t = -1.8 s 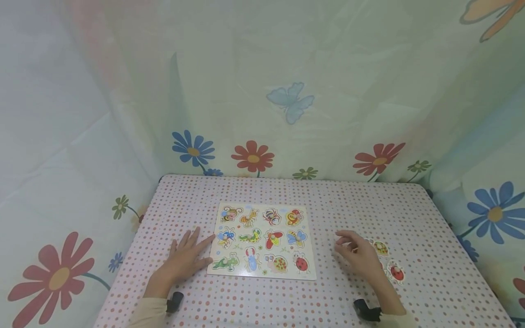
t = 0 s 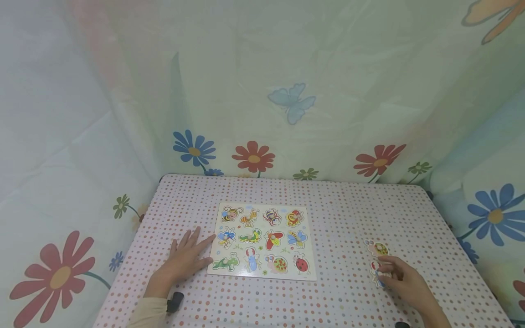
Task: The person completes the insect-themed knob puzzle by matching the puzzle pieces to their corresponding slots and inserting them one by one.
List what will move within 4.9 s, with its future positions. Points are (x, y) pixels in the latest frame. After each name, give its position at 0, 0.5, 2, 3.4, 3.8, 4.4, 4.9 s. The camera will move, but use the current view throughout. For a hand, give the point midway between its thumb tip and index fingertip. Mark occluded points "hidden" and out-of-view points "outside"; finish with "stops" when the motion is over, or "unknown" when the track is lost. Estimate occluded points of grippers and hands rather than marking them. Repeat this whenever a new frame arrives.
blue stag beetle puzzle piece: (378, 274) (365, 268) (274, 250) (252, 259) stops
right hand: (391, 267) (379, 261) (286, 244) (260, 253) (259, 255) (259, 255) (265, 247)

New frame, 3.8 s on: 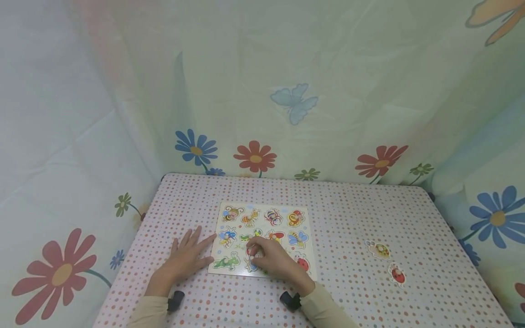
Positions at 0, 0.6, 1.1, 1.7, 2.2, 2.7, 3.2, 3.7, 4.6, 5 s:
yellow spotted bug puzzle piece: (381, 249) (381, 249) (381, 249) (381, 249) (381, 249) (381, 249) (381, 248) (380, 248) (364, 245) (340, 245)
right hand: (260, 254) (260, 254) (266, 247) (302, 236) (343, 231) (384, 232) (397, 239) (393, 244) (377, 238) (354, 239)

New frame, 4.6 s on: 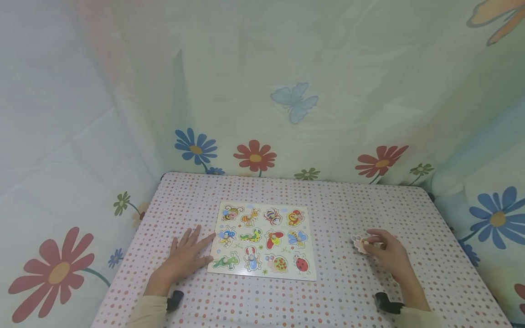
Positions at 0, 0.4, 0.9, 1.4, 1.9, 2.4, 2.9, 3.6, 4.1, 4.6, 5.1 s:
yellow spotted bug puzzle piece: (363, 245) (340, 245) (307, 249) (281, 257) (275, 262) stops
right hand: (377, 238) (354, 239) (323, 243) (297, 252) (289, 256) (287, 258) (286, 259) (302, 251) (355, 241) (399, 248) (413, 261)

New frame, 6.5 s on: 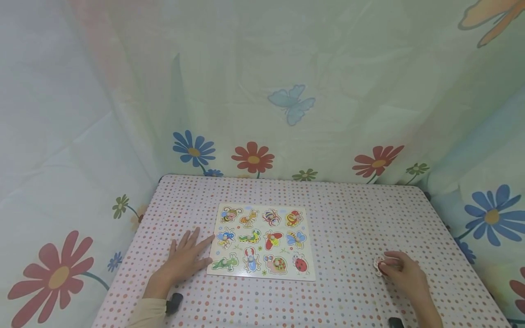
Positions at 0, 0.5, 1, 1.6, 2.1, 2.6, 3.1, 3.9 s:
red ladybug puzzle piece: (381, 265) (345, 256) (315, 257) (298, 258) (299, 261) stops
right hand: (395, 258) (358, 250) (328, 250) (310, 254) (307, 256) (307, 256) (307, 257) (319, 248)

